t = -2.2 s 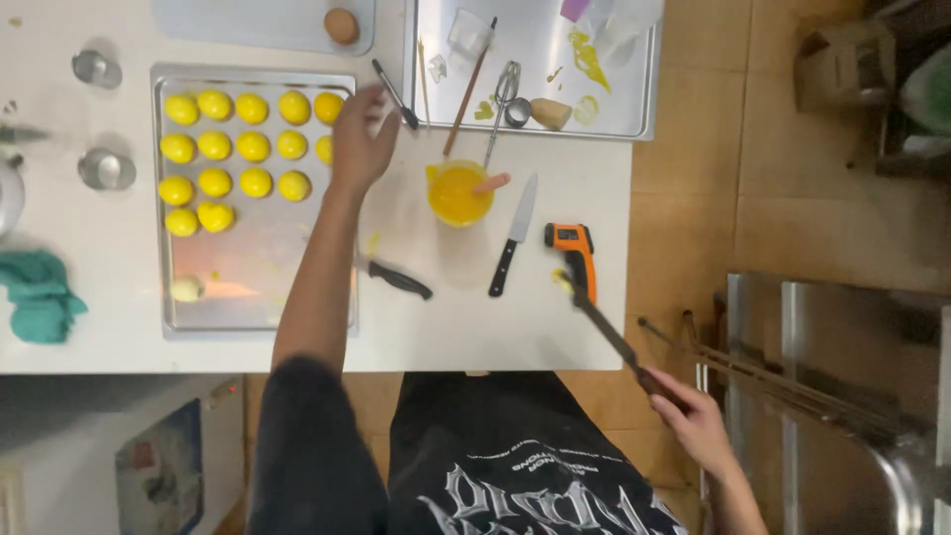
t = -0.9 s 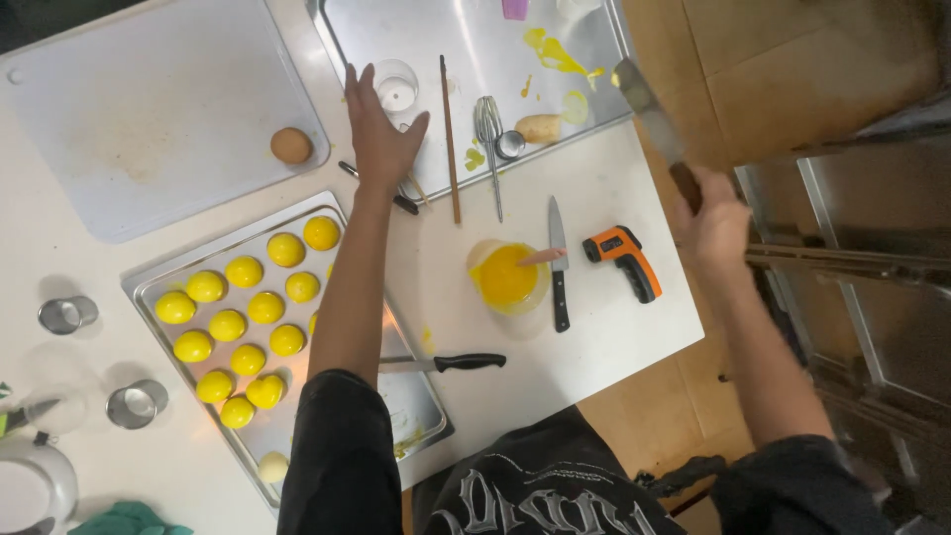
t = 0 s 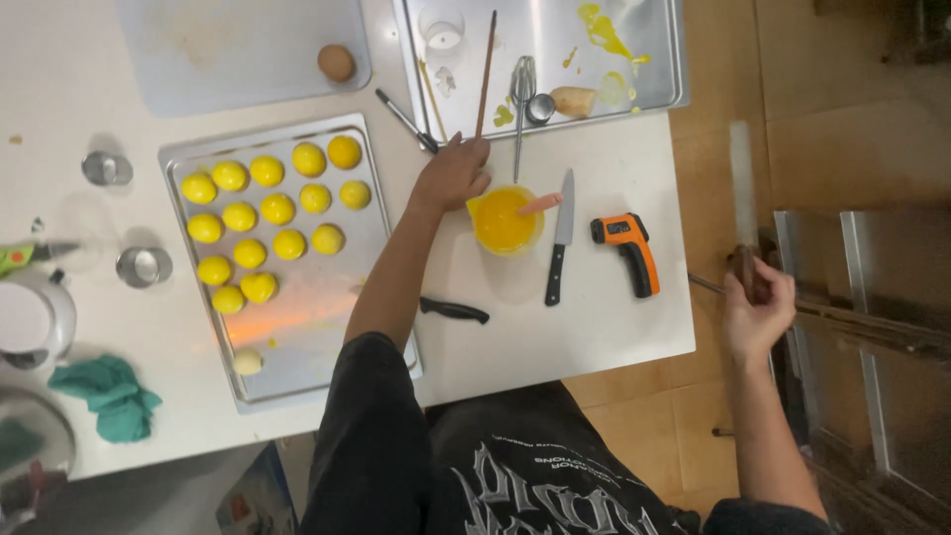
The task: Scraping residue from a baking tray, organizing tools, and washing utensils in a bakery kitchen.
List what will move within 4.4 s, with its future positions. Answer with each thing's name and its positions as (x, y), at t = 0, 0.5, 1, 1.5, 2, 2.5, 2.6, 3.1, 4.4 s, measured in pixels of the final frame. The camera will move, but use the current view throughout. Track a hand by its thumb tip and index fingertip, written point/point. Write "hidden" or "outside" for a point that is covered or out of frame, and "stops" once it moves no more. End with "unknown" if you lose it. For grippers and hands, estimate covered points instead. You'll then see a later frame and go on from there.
metal spatula with wooden handle: (744, 215) (564, 318) (359, 362) (345, 387) (313, 393) (319, 385) (322, 386) (409, 333) outside
left hand: (485, 176)/(481, 159) (257, 250)/(244, 233) (305, 389)/(282, 375) (307, 399)/(293, 381) (303, 405)/(281, 376) (287, 401)/(271, 384) (291, 396)/(276, 383) (308, 368)/(299, 370) (602, 58)/(619, 17)
right hand: (732, 277)/(749, 264) (668, 341)/(660, 308) (462, 339)/(446, 317) (477, 343)/(453, 323) (436, 353)/(416, 335) (433, 355)/(416, 337) (439, 355)/(422, 336) (509, 341)/(506, 316) (697, 117)/(707, 104)

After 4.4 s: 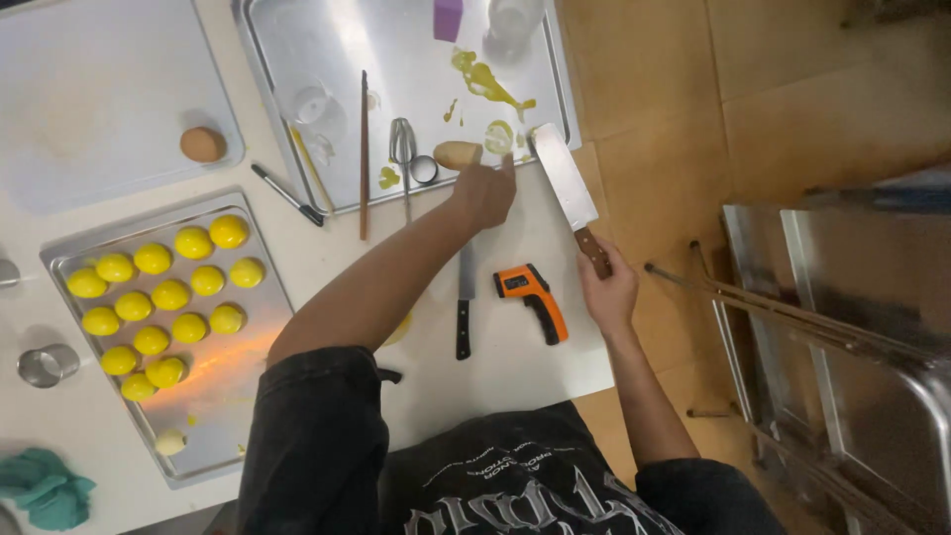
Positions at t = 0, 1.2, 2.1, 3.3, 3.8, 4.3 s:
metal spatula with wooden handle: (572, 198) (448, 162) (448, 162) (448, 162) (448, 162) hidden
small knife with curved black handle: (326, 401) (326, 401) (328, 361) (294, 379) (315, 293) hidden
left hand: (494, 195)/(508, 154) outside/(101, 534) (154, 521)/(150, 508) (277, 446)/(277, 422) (328, 341)/(294, 316) (561, 294)/(545, 265)
right hand: (582, 257)/(592, 240) (595, 217)/(594, 210) (331, 394)/(329, 380) (303, 416)/(303, 403) (534, 428)/(530, 407) (782, 373)/(782, 359)

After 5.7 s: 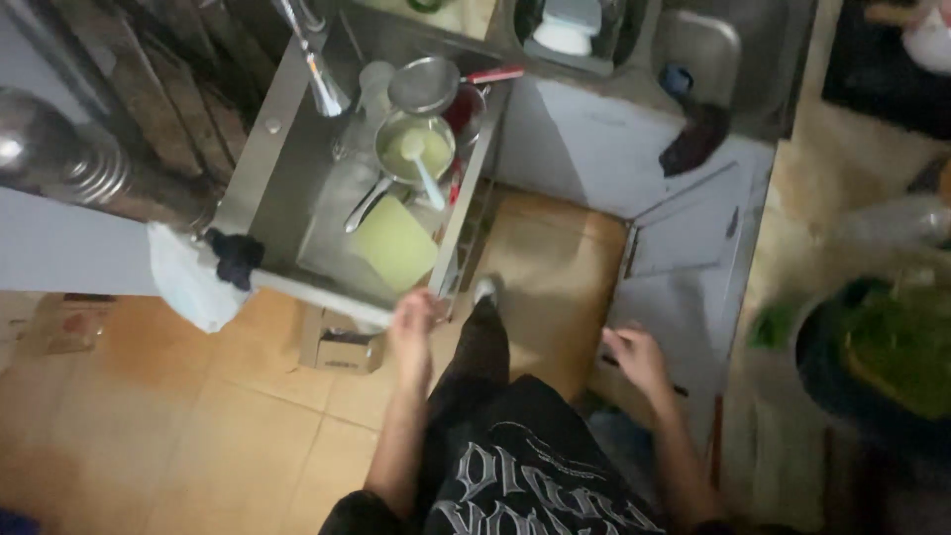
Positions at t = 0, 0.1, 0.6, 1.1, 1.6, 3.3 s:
metal faucet lever: hidden hidden (359, 14) (408, 25) (413, 1) (413, 1)
left hand: (417, 303)/(431, 304) (345, 265)/(362, 259) (316, 178)/(337, 153) (329, 163)/(347, 152) (393, 159)/(364, 149) (369, 157)/(353, 157)
right hand: (607, 337)/(613, 344) (573, 282)/(568, 281) (449, 111)/(434, 78) (406, 48)/(407, 72) (378, 183)/(366, 194) outside

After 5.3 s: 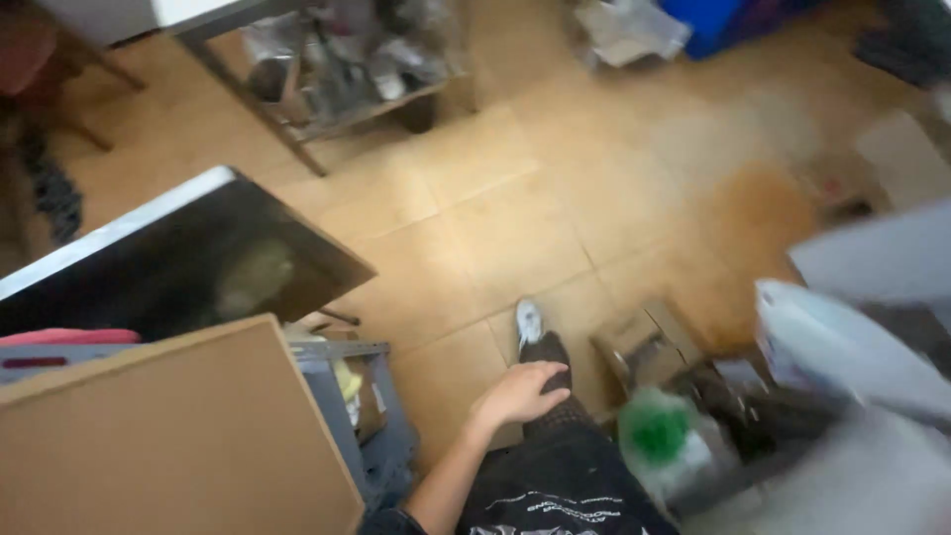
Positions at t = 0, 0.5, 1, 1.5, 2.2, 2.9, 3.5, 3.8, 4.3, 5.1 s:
white plastic dough scraper: hidden (457, 146) (170, 69) outside outside outside outside outside outside outside
left hand: (561, 394)/(556, 368) (427, 181)/(429, 183) (189, 119)/(194, 118) (56, 54)/(70, 59) outside outside outside outside stops
right hand: (832, 455)/(829, 467) (483, 109)/(478, 115) (153, 30)/(154, 29) outside outside outside outside outside outside outside

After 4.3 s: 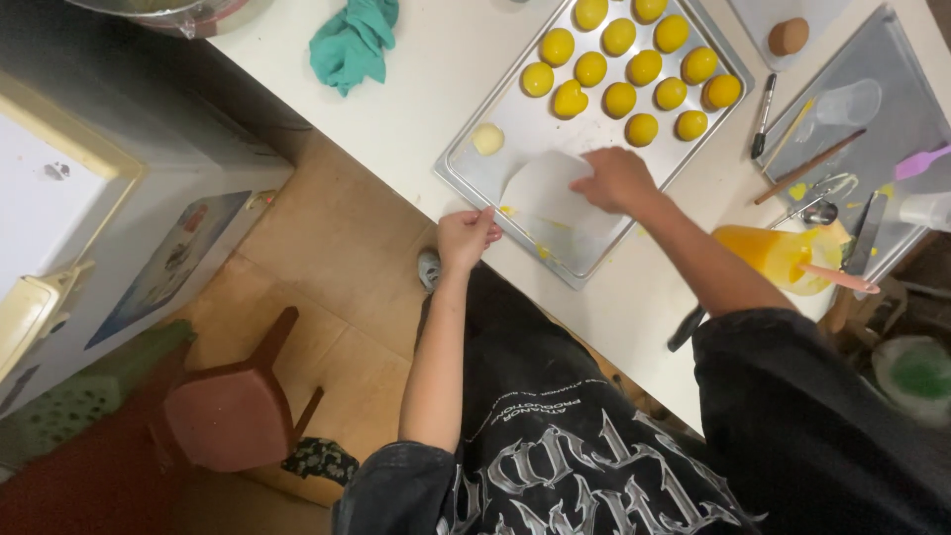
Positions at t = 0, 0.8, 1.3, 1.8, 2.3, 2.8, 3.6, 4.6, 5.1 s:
white plastic dough scraper: (553, 201) (562, 206) (552, 221) (602, 221) (592, 279) (538, 250) (540, 243) (626, 178) (589, 198)
left hand: (492, 208)/(496, 224) (489, 211)/(493, 226) (489, 213)/(493, 227) (484, 214)/(490, 227) (443, 225)/(441, 195) (432, 216)/(415, 195) (486, 255)/(493, 231) (506, 230)/(513, 216) (502, 228)/(510, 220)
right hand: (576, 185)/(583, 162) (581, 200)/(590, 189) (568, 220)/(567, 202) (612, 223)/(606, 198) (606, 291)/(610, 276) (548, 261)/(555, 255) (544, 257)/(552, 248) (645, 187)/(652, 180) (610, 198)/(609, 187)

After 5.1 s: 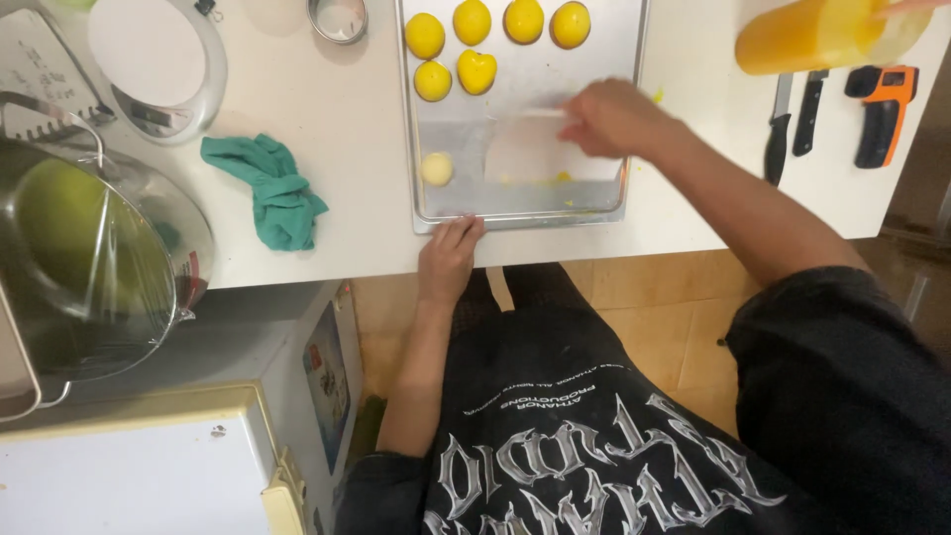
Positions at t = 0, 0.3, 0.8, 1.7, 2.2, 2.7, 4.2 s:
white plastic dough scraper: (547, 147) (549, 174) (694, 179) (543, 163) (542, 192) (733, 383) outside
left hand: (475, 232)/(478, 220) (477, 233)/(478, 224) (477, 239)/(471, 215) (432, 271)/(410, 236) (425, 266)/(418, 239) (661, 417)/(655, 406) outside
right hand: (567, 135)/(562, 122) (553, 167)/(556, 154) (710, 181)/(697, 145) (561, 163)/(565, 149) (563, 193)/(549, 165) (741, 402)/(748, 378) outside

